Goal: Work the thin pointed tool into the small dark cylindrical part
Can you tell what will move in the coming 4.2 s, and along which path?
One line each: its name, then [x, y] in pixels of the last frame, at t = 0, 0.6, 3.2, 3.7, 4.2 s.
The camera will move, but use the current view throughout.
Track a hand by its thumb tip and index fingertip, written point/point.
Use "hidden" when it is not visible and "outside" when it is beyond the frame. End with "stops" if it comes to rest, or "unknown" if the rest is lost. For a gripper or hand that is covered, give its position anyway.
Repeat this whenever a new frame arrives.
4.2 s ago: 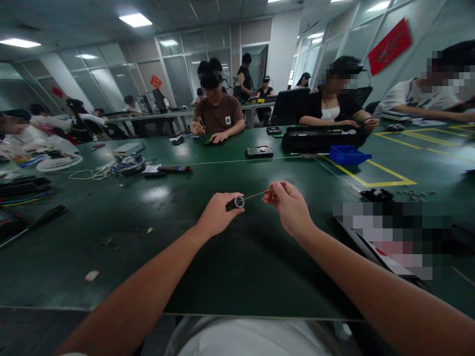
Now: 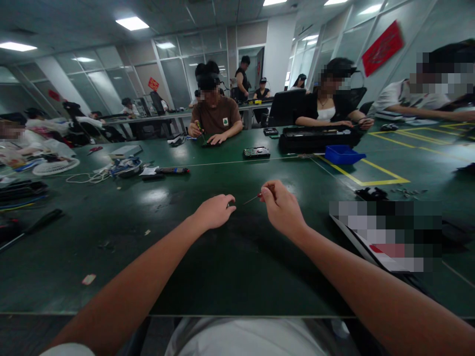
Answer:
small dark cylindrical part with silver rim: [230, 204] [212, 190] hidden hidden hidden
left hand: [235, 208]/[235, 204] [218, 194]/[219, 192] unknown

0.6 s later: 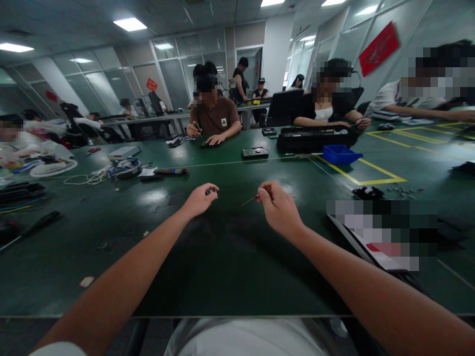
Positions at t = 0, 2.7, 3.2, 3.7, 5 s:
small dark cylindrical part with silver rim: [211, 191] hidden hidden hidden [221, 205]

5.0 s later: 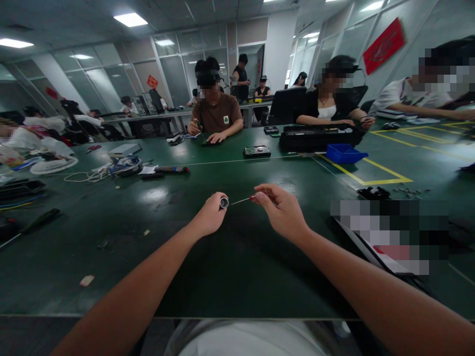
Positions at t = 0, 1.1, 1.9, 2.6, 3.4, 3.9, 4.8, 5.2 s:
thin red-handled screwdriver: [249, 199] [251, 200] [258, 195] stops
left hand: [224, 209]/[228, 199] [235, 211]/[237, 201] stops
right hand: [258, 194]/[254, 191] [255, 198]/[252, 198] [268, 182]/[264, 190] [261, 189]/[258, 193] stops

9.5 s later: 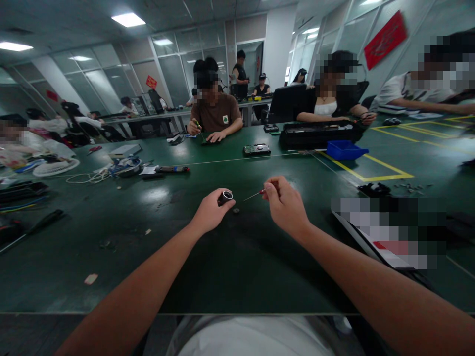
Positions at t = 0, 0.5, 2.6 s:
small dark cylindrical part with silver rim: [225, 197] [230, 207] hidden
left hand: [233, 201]/[232, 193] [238, 210]/[237, 205] unknown

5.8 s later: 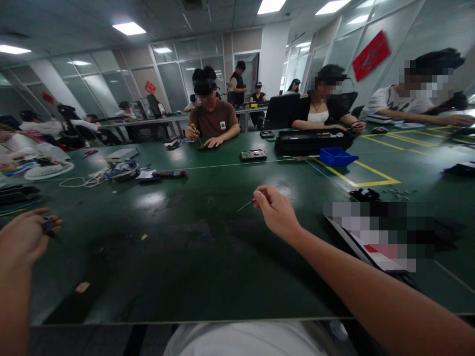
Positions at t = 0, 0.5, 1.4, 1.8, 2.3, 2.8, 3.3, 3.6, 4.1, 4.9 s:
small dark cylindrical part with silver rim: [48, 226] [187, 193] [230, 209] stops
left hand: [65, 217]/[65, 210] [195, 200]/[195, 184] [236, 215]/[239, 202] [235, 215]/[238, 202] [236, 217]/[239, 204] [234, 214]/[237, 201] [235, 214]/[237, 201] [236, 215]/[240, 203] [237, 215]/[238, 201] [235, 214]/[236, 201]
right hand: [256, 192]/[254, 196] [256, 193]/[253, 193] [256, 193]/[254, 195] [255, 192]/[255, 195] [254, 199]/[253, 200] [258, 197]/[254, 196] [258, 191]/[255, 194] [265, 185]/[261, 194] [259, 189]/[257, 194] [258, 194]/[256, 191]

